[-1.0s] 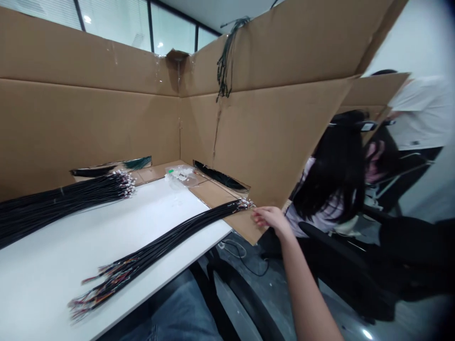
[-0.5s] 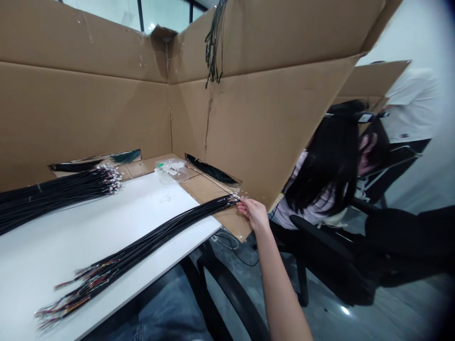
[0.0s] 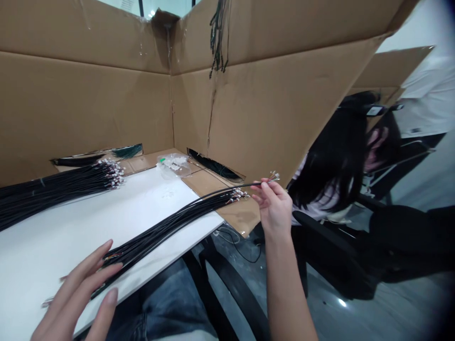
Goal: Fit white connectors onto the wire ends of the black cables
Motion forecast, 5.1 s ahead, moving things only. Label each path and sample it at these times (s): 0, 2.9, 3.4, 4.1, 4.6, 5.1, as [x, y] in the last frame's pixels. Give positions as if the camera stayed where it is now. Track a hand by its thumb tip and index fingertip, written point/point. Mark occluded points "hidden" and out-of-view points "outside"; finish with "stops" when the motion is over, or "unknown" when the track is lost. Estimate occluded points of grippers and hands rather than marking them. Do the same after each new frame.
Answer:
black cable with colored wire ends: [181, 210] outside [16, 278] [55, 281] [71, 278] [89, 267]
right hand: [260, 181]/[263, 182] [153, 232]/[158, 231] [153, 224]/[154, 227] [139, 241]/[143, 241] [145, 240]/[142, 244] [194, 210]/[193, 208]

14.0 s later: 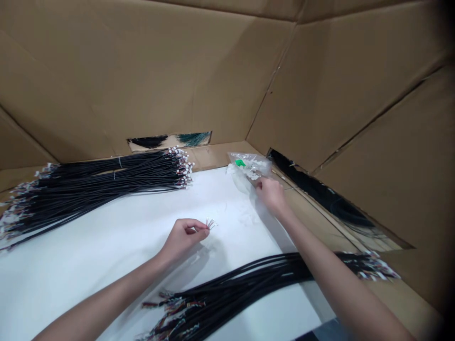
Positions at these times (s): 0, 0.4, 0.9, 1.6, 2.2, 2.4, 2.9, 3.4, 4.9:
black cable with colored wire ends: [197, 228] [149, 261] [156, 255] [159, 250] stops

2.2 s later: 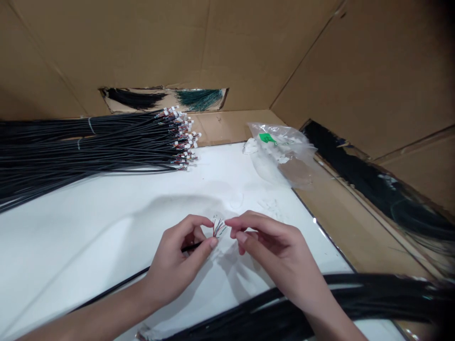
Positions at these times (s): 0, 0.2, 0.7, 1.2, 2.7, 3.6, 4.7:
left hand: [214, 236]/[214, 230] [214, 237]/[214, 233] [214, 235]/[212, 240] [214, 235]/[211, 241] [214, 235]/[211, 240] [209, 229]/[212, 233] [211, 231]/[212, 232]
right hand: [234, 231]/[224, 228] [233, 231]/[223, 225] [234, 230]/[226, 224] [236, 226]/[227, 221] [229, 246]/[220, 199] [229, 240]/[216, 213] [230, 241]/[213, 213]

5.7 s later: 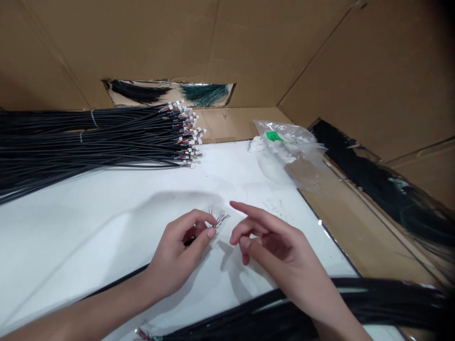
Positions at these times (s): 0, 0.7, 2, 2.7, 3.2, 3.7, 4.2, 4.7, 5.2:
small white connector: hidden hidden [244, 229] [236, 231] [235, 231] stops
left hand: [214, 227]/[216, 230] [215, 229]/[217, 229] [224, 239]/[218, 242] [221, 232]/[212, 242] [220, 232]/[213, 241] [217, 234]/[214, 244] stops
right hand: [240, 233]/[226, 206] [236, 236]/[221, 213] [246, 221]/[242, 209] [237, 228]/[237, 224] [234, 229]/[232, 227] [231, 229]/[229, 233] stops

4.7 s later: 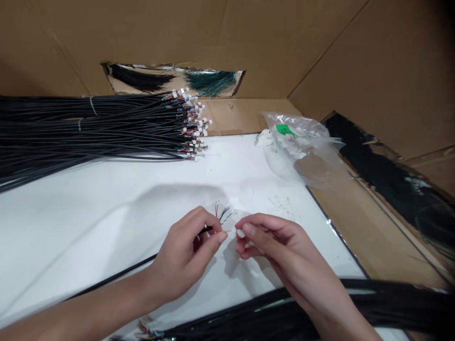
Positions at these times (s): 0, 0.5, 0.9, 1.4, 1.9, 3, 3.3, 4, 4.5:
black cable with colored wire ends: [136, 264] [136, 264] [137, 264] [136, 265] [136, 265] [136, 264] [133, 266] [117, 280] [122, 279]
small white connector: [240, 233] [239, 232] [235, 232] [235, 234] [231, 233] [230, 234] [236, 231] [246, 247] [244, 246]
left hand: [222, 231]/[218, 239] [221, 232]/[219, 240] [223, 234]/[221, 241] [221, 235]/[229, 241] [222, 234]/[230, 240] [221, 237]/[229, 245] [214, 228]/[226, 229] [220, 230]/[217, 221] [219, 231]/[224, 225]
right hand: [238, 225]/[234, 231] [238, 224]/[234, 228] [236, 230]/[232, 227] [231, 237]/[233, 228] [231, 235]/[233, 236] [230, 236]/[229, 237] [232, 233]/[236, 225] [244, 239]/[234, 211] [245, 240]/[231, 215]

